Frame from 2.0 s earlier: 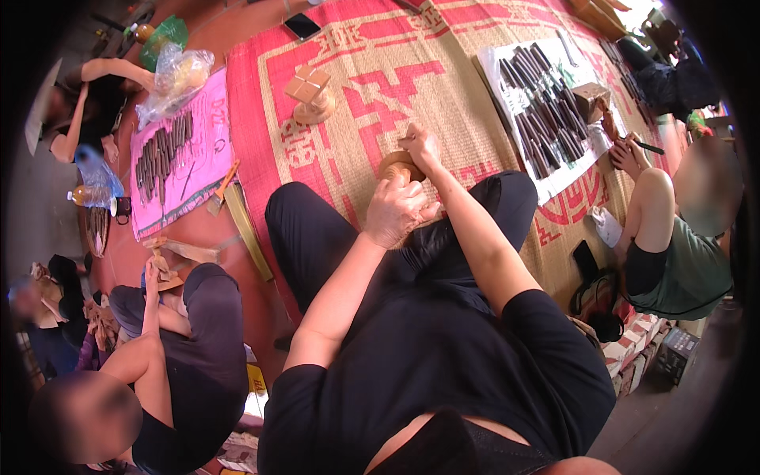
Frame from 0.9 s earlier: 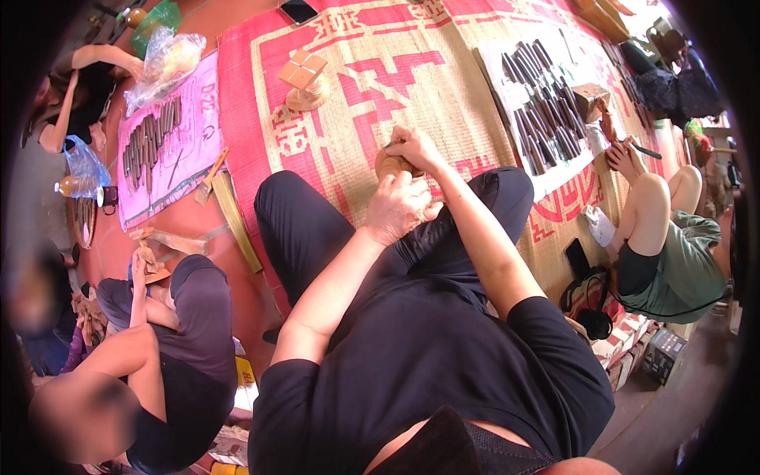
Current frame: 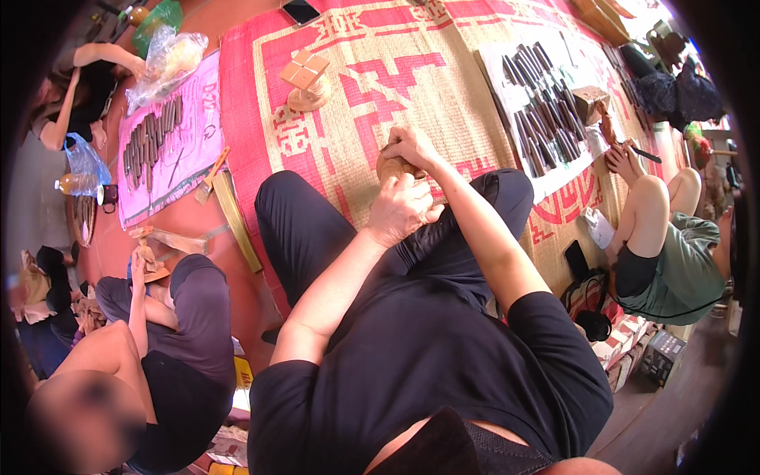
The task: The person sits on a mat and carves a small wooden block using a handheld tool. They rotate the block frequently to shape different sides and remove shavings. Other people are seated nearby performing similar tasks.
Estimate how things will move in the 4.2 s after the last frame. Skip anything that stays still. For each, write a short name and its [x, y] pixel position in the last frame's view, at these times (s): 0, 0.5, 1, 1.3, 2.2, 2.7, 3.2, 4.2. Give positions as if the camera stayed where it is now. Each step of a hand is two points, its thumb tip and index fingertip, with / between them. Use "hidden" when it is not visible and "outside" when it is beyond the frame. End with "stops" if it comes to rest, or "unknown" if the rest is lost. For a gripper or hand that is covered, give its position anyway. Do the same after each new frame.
carved wooden figurine with square base: [397, 171] [395, 165] [395, 155] stops
small dark scraping tool: [386, 147] [388, 139] [394, 133] [399, 139] [405, 128] [409, 127] [396, 129] [400, 139]
left hand: [440, 209]/[423, 203] [434, 202]/[418, 196] [432, 191]/[414, 191] [425, 187]/[406, 189] [410, 165]/[391, 174] [407, 163]/[390, 170] [405, 161]/[390, 168] [399, 155]/[386, 161]
right hand: [385, 148]/[393, 140] [386, 143]/[394, 136] [393, 139]/[402, 135] [399, 141]/[405, 140] [401, 132]/[408, 134] [403, 131]/[409, 132] [392, 133]/[399, 133] [397, 140]/[403, 142]

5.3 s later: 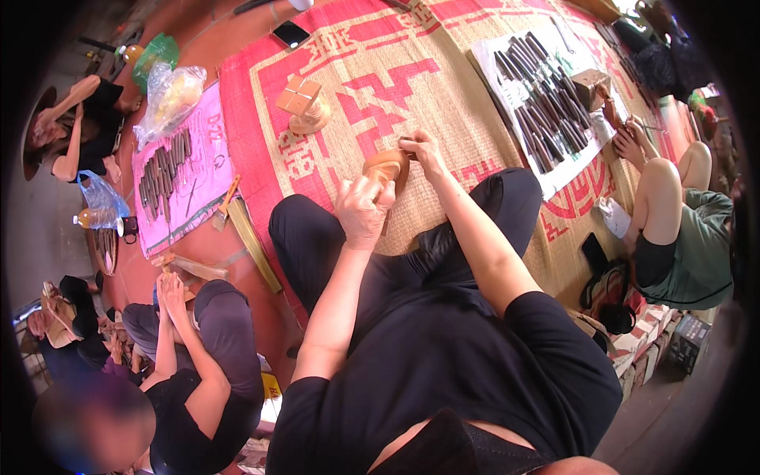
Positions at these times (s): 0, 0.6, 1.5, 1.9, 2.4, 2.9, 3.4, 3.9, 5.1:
small dark scraping tool: [406, 140] [394, 148] [404, 137] [405, 139] [455, 146] [483, 163] [492, 169] [411, 162] [396, 151]
left hand: [394, 182]/[382, 191] [401, 184]/[387, 194] [415, 195]/[400, 203] [412, 194]/[398, 201] [372, 140]/[354, 141] [376, 143]/[348, 127] [378, 145]/[348, 129] [375, 149]/[358, 146] [386, 180]/[376, 189]
right hand: [400, 143]/[405, 142] [393, 150]/[399, 151] [398, 145]/[405, 144] [399, 144]/[407, 143] [453, 150]/[458, 150] [482, 167]/[487, 168] [500, 175]/[503, 176] [411, 165]/[416, 166] [394, 153]/[401, 153]

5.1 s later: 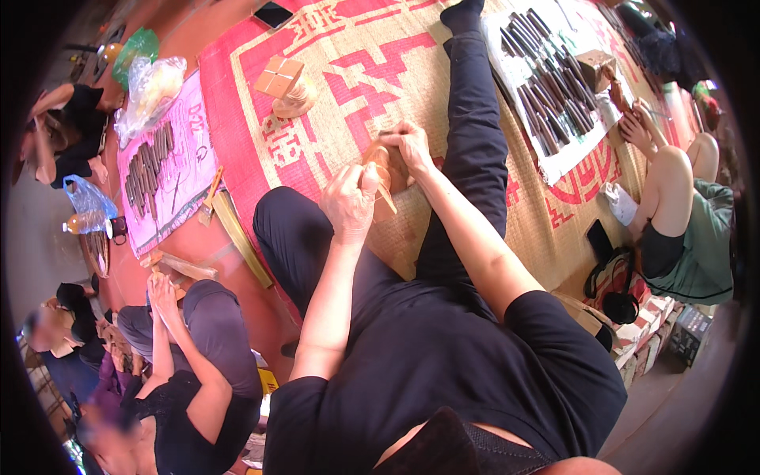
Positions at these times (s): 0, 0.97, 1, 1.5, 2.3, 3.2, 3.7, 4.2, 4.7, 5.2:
carved wooden figurine with square base: [382, 172] [387, 168] [390, 167] [390, 168] [385, 167] [367, 173] [350, 168] [355, 177] [361, 177] [366, 175]
small dark scraping tool: [387, 133] [396, 121] [401, 118] [403, 117] [401, 125] [381, 141] [377, 142] [366, 144] [366, 131] [374, 121]
left hand: [376, 167]/[365, 177] [389, 179]/[377, 190] [390, 180]/[378, 192] [391, 177]/[377, 184] [384, 169]/[369, 181] [363, 170]/[357, 173] [375, 168]/[362, 177] [356, 175]/[347, 187] [359, 179]/[349, 189] [362, 183]/[351, 192]
right hand: [386, 136]/[393, 135] [390, 127]/[396, 126] [392, 125]/[398, 124] [392, 125]/[399, 125] [397, 129]/[402, 130] [383, 146]/[393, 146] [377, 142]/[383, 144] [368, 147]/[372, 143] [368, 140]/[371, 134] [369, 132]/[375, 129]

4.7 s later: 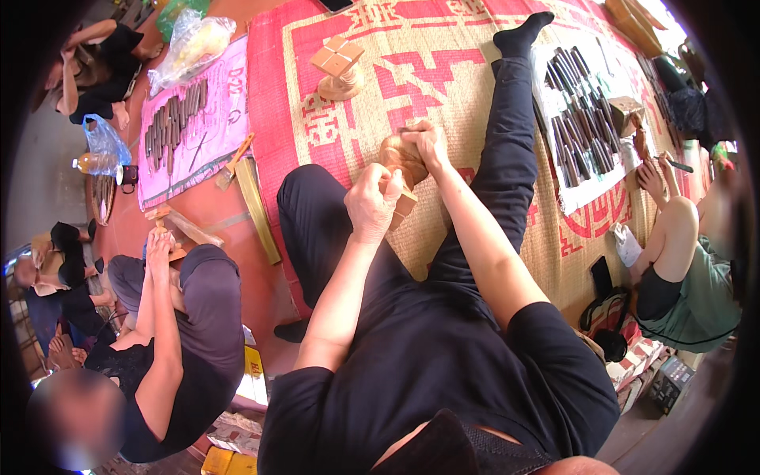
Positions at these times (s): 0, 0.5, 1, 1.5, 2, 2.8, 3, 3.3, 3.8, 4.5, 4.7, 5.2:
small dark scraping tool: [406, 129] [416, 121] [418, 129] [419, 128] [432, 136] [417, 147] [432, 138] [417, 145] [416, 144] [420, 137] [423, 138] [423, 132]
left hand: [399, 170]/[386, 179] [401, 174]/[388, 182] [392, 167]/[380, 175] [396, 165]/[384, 173] [399, 162]/[386, 170] [393, 162]/[382, 171] [400, 162]/[388, 170] [393, 159]/[382, 169] [397, 157]/[383, 168] [386, 155]/[377, 166] [396, 156]/[385, 167] [394, 157]/[382, 168]
right hand: [406, 137]/[409, 132] [408, 130]/[415, 129] [412, 136]/[420, 135] [413, 134]/[421, 135] [425, 137]/[430, 136] [413, 155]/[422, 153] [425, 141]/[433, 140] [414, 147]/[424, 148] [411, 147]/[421, 147] [414, 143]/[422, 144] [419, 143]/[427, 144] [420, 136]/[425, 139]

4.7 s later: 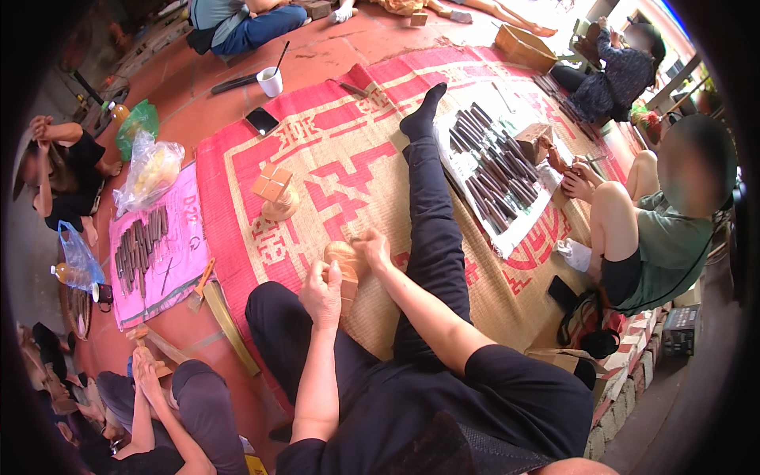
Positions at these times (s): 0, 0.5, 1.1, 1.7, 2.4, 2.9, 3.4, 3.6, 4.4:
left hand: [335, 262]/[328, 273] [333, 263]/[326, 275] [322, 264]/[318, 275] [324, 262]/[320, 275] [318, 259]/[316, 271] [309, 258]/[307, 268] [311, 261]/[309, 274] [308, 264]/[307, 278] [300, 263]/[304, 279]

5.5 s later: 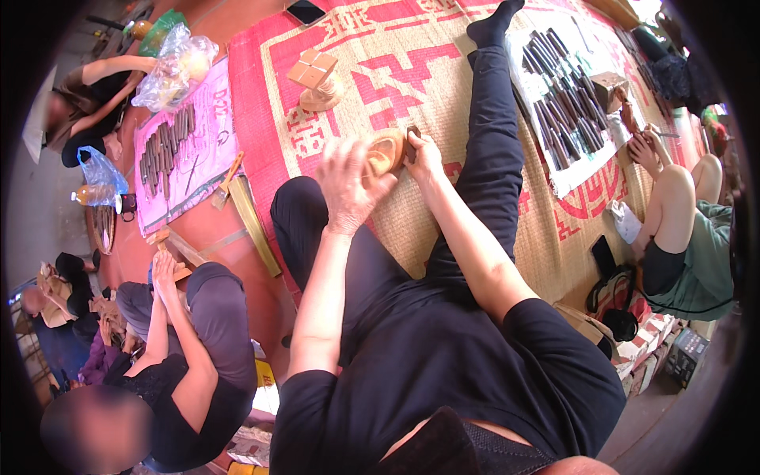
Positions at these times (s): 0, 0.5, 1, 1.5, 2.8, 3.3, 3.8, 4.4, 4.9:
carved wooden figurine with square base: [380, 158] [384, 153] [395, 159] [396, 161] [404, 168] [404, 169] [402, 169] [403, 164] [404, 162]
small dark scraping tool: [413, 132] [425, 125] [410, 133] [409, 132] [423, 116] [421, 123] [408, 131] [409, 122] [414, 114]
left hand: [383, 174]/[362, 141] [378, 161]/[342, 130] [411, 182]/[382, 156] [410, 187]/[383, 164] [427, 206]/[407, 179] [427, 207]/[408, 179] [426, 206]/[405, 179] [430, 202]/[414, 175] [429, 200]/[412, 174]
right hand: [409, 132]/[412, 132] [421, 127]/[427, 129] [407, 137]/[415, 138] [406, 133]/[414, 135] [419, 121]/[420, 118] [419, 128]/[423, 129] [406, 138]/[411, 136] [409, 127]/[417, 127] [413, 122]/[420, 120]

